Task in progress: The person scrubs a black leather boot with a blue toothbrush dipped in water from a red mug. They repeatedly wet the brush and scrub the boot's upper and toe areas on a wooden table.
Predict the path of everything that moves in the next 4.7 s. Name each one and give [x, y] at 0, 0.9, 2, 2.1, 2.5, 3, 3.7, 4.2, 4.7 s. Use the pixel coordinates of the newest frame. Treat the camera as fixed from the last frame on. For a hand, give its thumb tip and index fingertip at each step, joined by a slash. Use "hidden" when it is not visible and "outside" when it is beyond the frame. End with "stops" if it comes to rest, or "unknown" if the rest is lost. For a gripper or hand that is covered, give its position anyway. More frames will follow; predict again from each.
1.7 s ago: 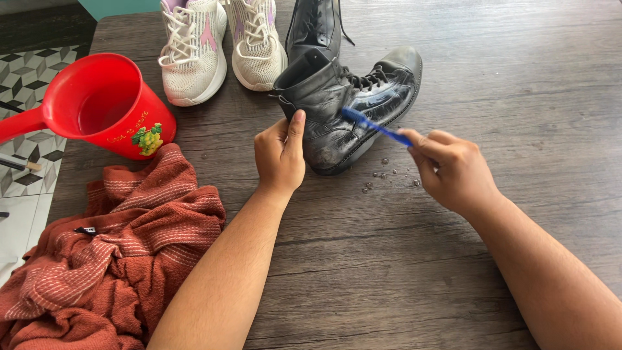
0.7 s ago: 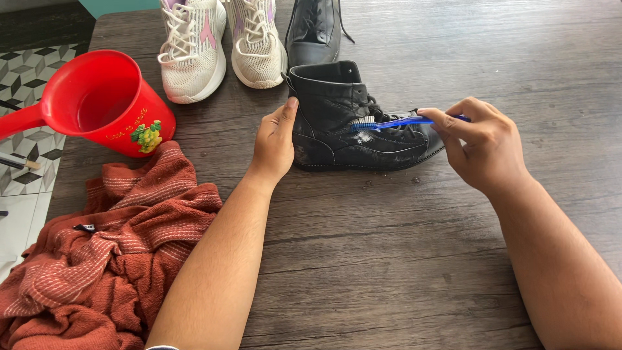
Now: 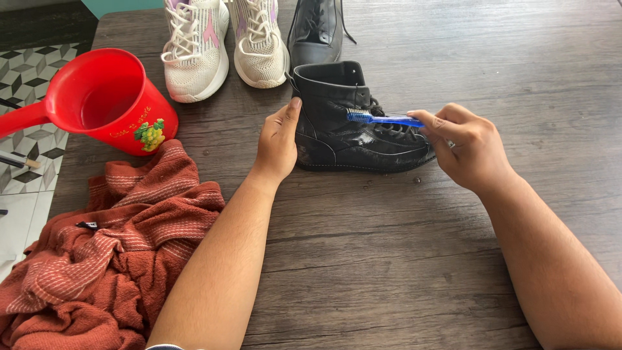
black leather boot: [357, 127] [357, 127] [361, 127] [359, 126] [358, 123] [360, 124] [360, 123] [361, 135] [336, 165]
blue toothbrush: [391, 120] [395, 110] [379, 123] [381, 118] [380, 129] [372, 138] [397, 112] [422, 103] [335, 91]
left hand: [296, 100]/[284, 130] [288, 110]/[308, 125] [298, 104]/[303, 144] [297, 102]/[298, 143] [295, 104]/[296, 143] [297, 104]/[301, 146] [294, 103]/[282, 139] [308, 117]/[309, 82] [324, 157]/[320, 116]
right hand: [427, 128]/[411, 117] [426, 122]/[416, 110] [415, 138]/[403, 124] [417, 133]/[406, 121] [421, 136]/[407, 127] [412, 144]/[397, 135] [436, 126]/[422, 114] [450, 124]/[441, 110] [354, 119]/[349, 100]

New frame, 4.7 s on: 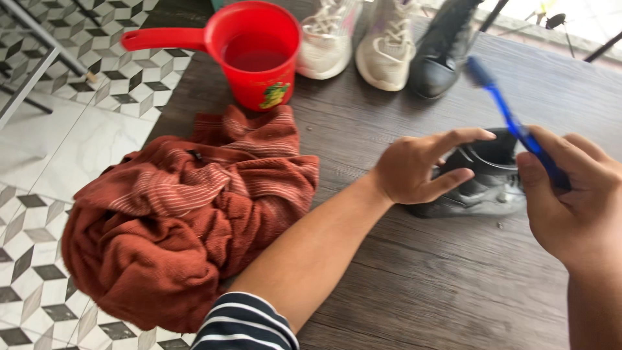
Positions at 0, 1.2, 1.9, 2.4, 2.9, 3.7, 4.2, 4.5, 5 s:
black leather boot: [481, 185] [431, 188] [434, 187] [425, 187] [431, 189] [429, 192] [419, 192] [451, 187] [500, 173]
blue toothbrush: [511, 119] [289, 44] [284, 30] [287, 31] [286, 33] [280, 42] [281, 46] [380, 32] [599, 144]
left hand: [471, 174]/[484, 136] [435, 149]/[441, 148] [435, 144]/[441, 143] [426, 145]/[402, 161] [430, 146]/[429, 133] [431, 146]/[427, 140] [428, 145]/[416, 152] [467, 183]/[475, 143] [479, 143]/[463, 153]
right hand: [524, 151]/[521, 132] [305, 44]/[311, 35] [314, 42]/[320, 42] [320, 46]/[323, 48] [313, 50]/[319, 51] [312, 57]/[317, 57] [309, 62]/[315, 64] [401, 43]/[417, 92] outside/[610, 188]

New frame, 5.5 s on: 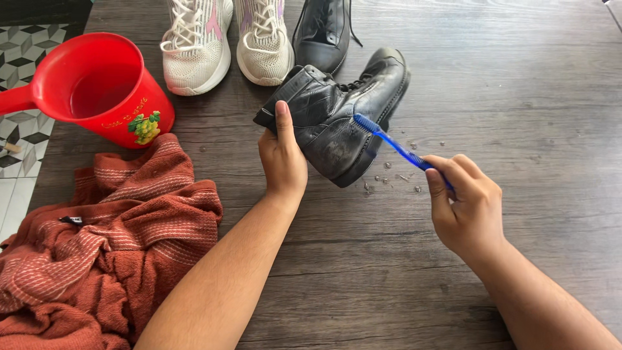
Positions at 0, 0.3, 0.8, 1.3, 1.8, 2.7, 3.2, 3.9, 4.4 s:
black leather boot: [340, 115] [340, 115] [328, 110] [323, 101] [328, 103] [330, 105] [334, 107] [339, 100] [334, 100]
blue toothbrush: [398, 148] [374, 165] [369, 170] [372, 150] [379, 142] [374, 141] [364, 154] [382, 144] [380, 145]
left hand: [275, 98]/[305, 119] [280, 108]/[305, 120] [260, 101]/[291, 105] [253, 91]/[283, 95] [266, 95]/[291, 108] [280, 95]/[300, 111] [284, 93]/[301, 105] [274, 84]/[296, 104] [266, 81]/[289, 97]
right hand: [433, 166]/[422, 159] [411, 182]/[402, 172] [410, 182]/[399, 173] [407, 166]/[397, 156] [412, 160]/[403, 149] [408, 159]/[397, 147] [401, 169]/[390, 159] [420, 163]/[412, 151] [419, 163]/[407, 151]

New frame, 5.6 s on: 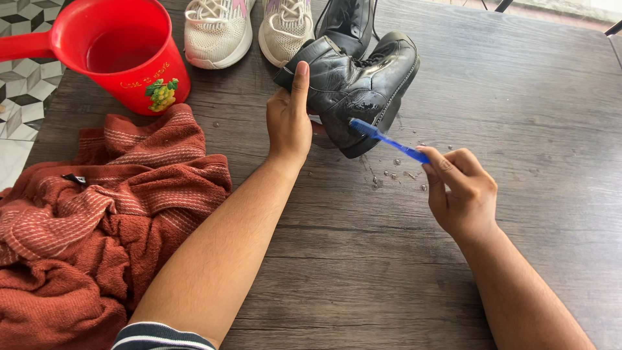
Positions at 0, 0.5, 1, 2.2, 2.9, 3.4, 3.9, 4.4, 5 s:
black leather boot: [354, 91] [353, 90] [354, 92] [370, 100] [377, 127] [369, 127] [360, 124] stops
blue toothbrush: [394, 144] [377, 159] [392, 148] [395, 148] [378, 152] [367, 150] [375, 118] [372, 117] [375, 106]
left hand: [302, 65]/[320, 92] [303, 66]/[310, 103] [303, 66]/[322, 91] [330, 73]/[341, 88] [338, 95]/[345, 113] [323, 97]/[319, 108] [318, 77]/[328, 107] stops
right hand: [431, 162]/[421, 150] [418, 169]/[407, 160] [430, 167]/[420, 155] [429, 164]/[421, 155] [419, 161]/[411, 151] [406, 152]/[399, 145] [415, 131]/[405, 121] [413, 130]/[404, 119] [418, 122]/[407, 113]

